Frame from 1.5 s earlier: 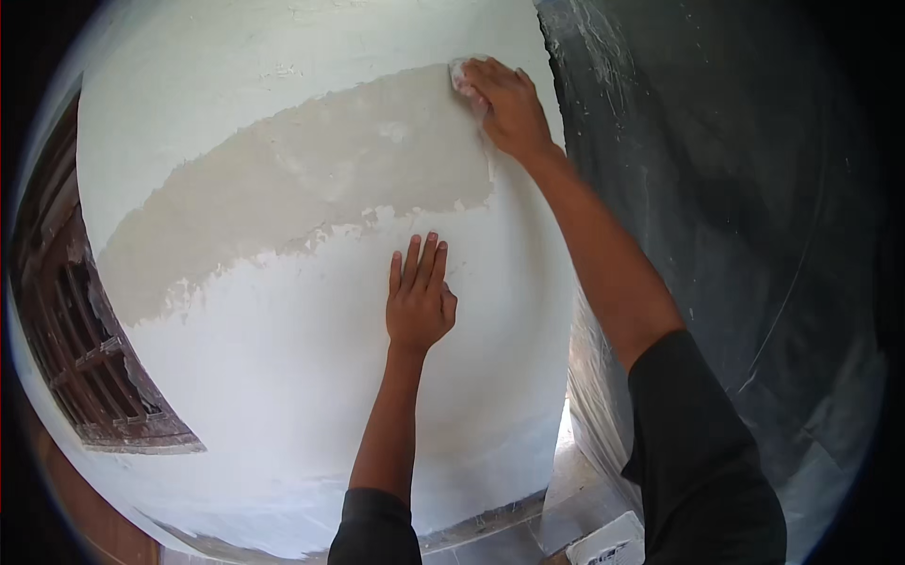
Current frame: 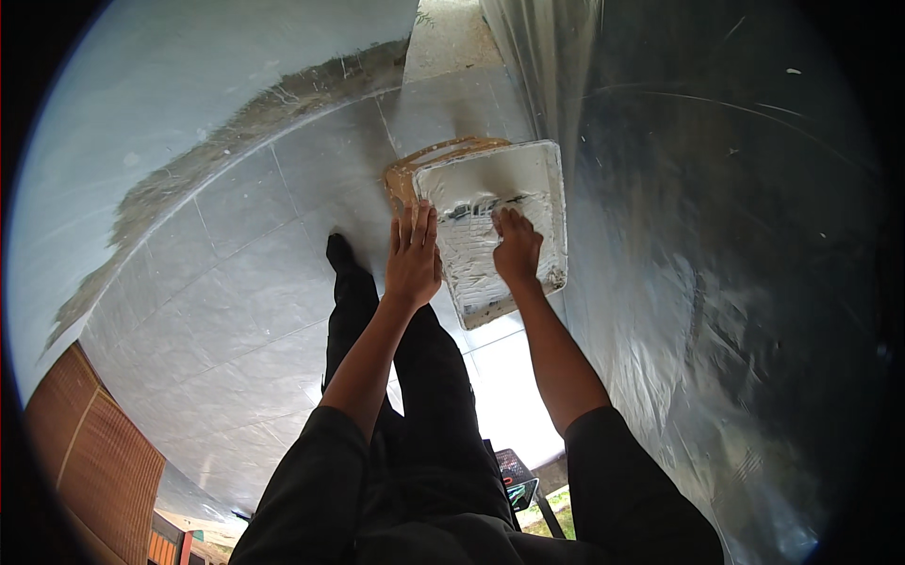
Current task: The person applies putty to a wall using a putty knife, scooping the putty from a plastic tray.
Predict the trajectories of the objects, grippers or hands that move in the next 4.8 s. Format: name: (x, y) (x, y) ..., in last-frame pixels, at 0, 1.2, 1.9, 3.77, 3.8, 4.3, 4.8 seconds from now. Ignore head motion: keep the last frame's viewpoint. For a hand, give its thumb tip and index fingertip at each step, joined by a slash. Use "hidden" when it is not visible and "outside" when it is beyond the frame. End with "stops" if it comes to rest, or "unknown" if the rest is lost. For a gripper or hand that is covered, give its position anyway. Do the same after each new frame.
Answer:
red plastic putty knife: (502, 216) (467, 243) (496, 251) hidden hidden hidden hidden
right hand: (503, 241)/(501, 212) (472, 266)/(469, 249) (500, 262)/(492, 244) unknown

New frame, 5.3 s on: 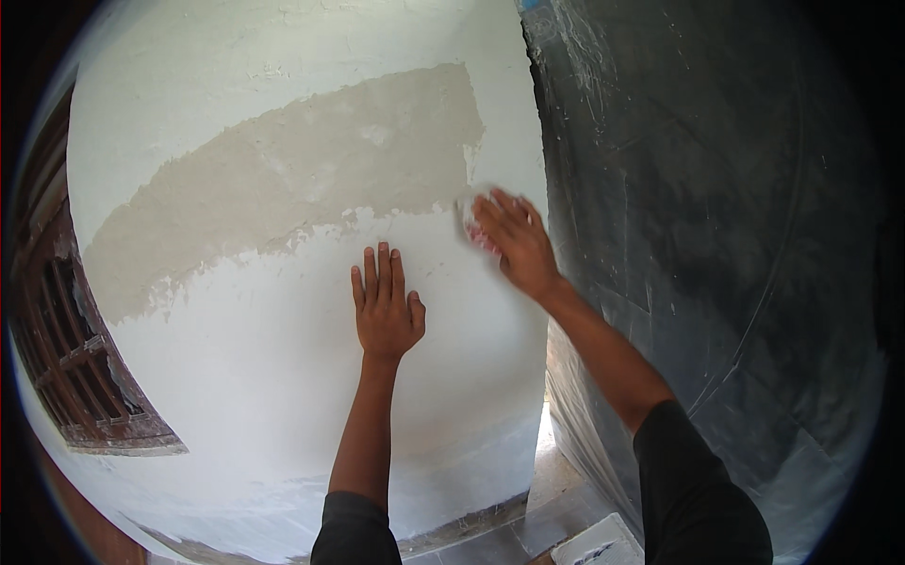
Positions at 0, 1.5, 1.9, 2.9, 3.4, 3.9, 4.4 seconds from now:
red plastic putty knife: (478, 226) (466, 124) (496, 234) (485, 313) (570, 484) (602, 564) outside
left hand: (409, 293)/(393, 251) (414, 292)/(401, 252) (408, 295)/(394, 255) (413, 310)/(397, 268) (533, 507)/(523, 474) outside/(550, 563) outside/(552, 560)
right hand: (501, 230)/(475, 201) (482, 133)/(463, 100) (512, 240)/(495, 211) (497, 326)/(487, 298) (572, 491)/(567, 475) outside/(604, 561) outside

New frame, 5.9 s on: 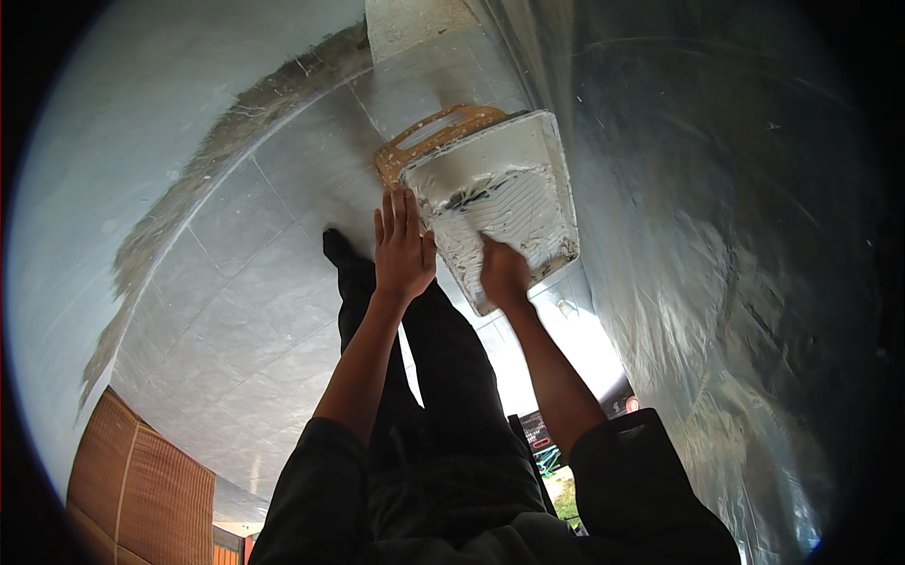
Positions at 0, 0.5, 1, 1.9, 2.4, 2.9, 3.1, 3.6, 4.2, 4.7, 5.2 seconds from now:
red plastic putty knife: (484, 240) (480, 223) (491, 150) hidden hidden hidden hidden hidden hidden (446, 156) (506, 230)
right hand: (488, 252)/(479, 231) (482, 236)/(476, 214) (508, 164)/(498, 110) unknown

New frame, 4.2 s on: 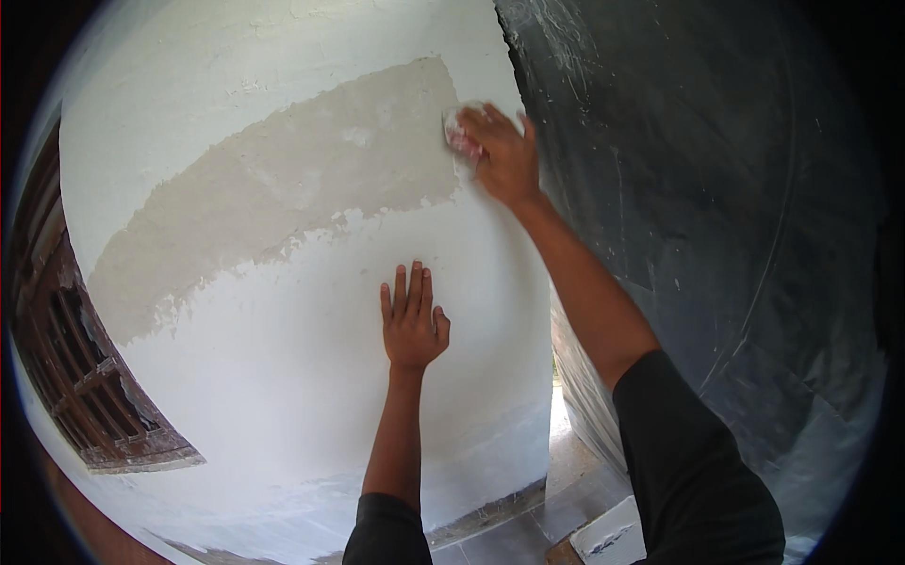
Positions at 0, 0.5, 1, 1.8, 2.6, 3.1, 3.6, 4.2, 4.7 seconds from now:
red plastic putty knife: (460, 134) (587, 522) (624, 556) (608, 563) outside outside outside (590, 467) (516, 249)
left hand: (434, 309)/(424, 272) (496, 451)/(486, 421) outside/(571, 548) unknown
right hand: (481, 145)/(461, 115) (594, 530)/(580, 522) (633, 558)/(622, 553) outside/(606, 561) outside outside outside (595, 472)/(590, 457) (518, 256)/(513, 233)

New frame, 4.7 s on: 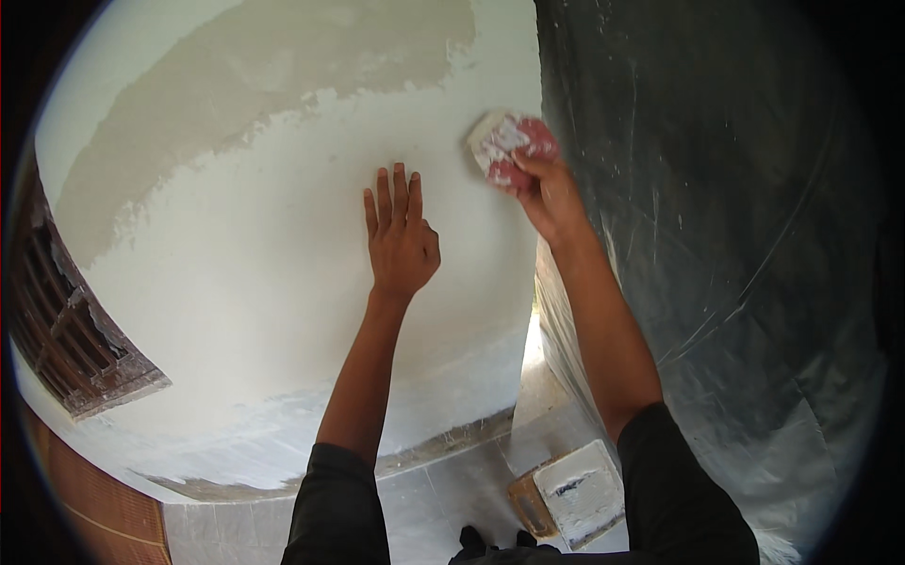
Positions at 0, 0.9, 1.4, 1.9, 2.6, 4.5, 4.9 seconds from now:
red plastic putty knife: (511, 148) (462, 81) (463, 99) (442, 130) (423, 86) (585, 494) (576, 489)
left hand: (419, 221)/(414, 173) (401, 209)/(395, 167) unknown
right hand: (512, 155)/(509, 131) (485, 102)/(464, 62) (485, 112)/(467, 75) (462, 148)/(443, 114) (445, 105)/(429, 65) (592, 500)/(583, 491) (583, 499)/(575, 485)

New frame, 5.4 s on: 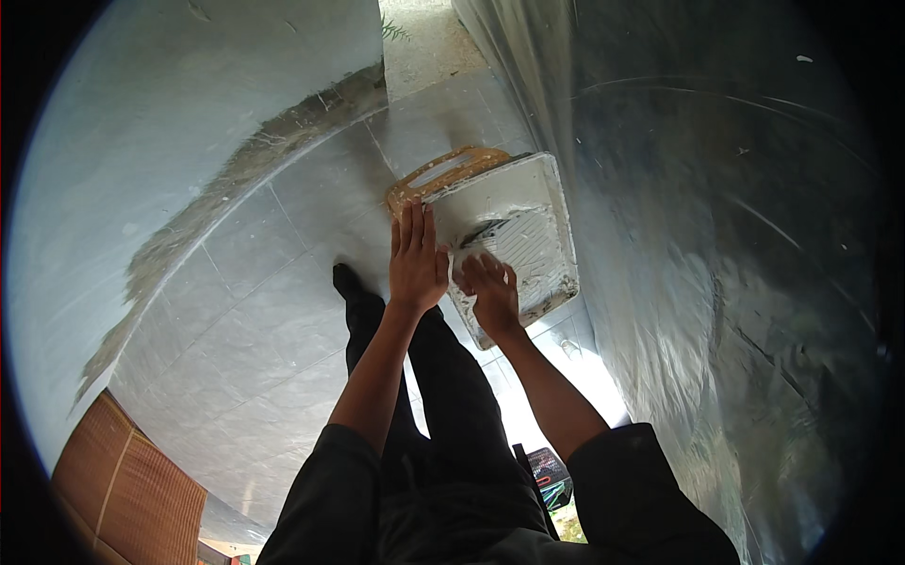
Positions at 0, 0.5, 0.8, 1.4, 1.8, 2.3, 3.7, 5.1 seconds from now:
red plastic putty knife: (468, 273) (485, 288) (486, 285) (494, 291) (507, 242) hidden hidden hidden
left hand: (441, 244)/(425, 204) (437, 243)/(421, 205) (442, 242)/(424, 204) (436, 244)/(422, 205) (394, 208)/(379, 153) unknown
right hand: (477, 283)/(466, 263) (498, 302)/(482, 285) (499, 298)/(482, 283) (497, 303)/(489, 283) (523, 256)/(515, 220) unknown

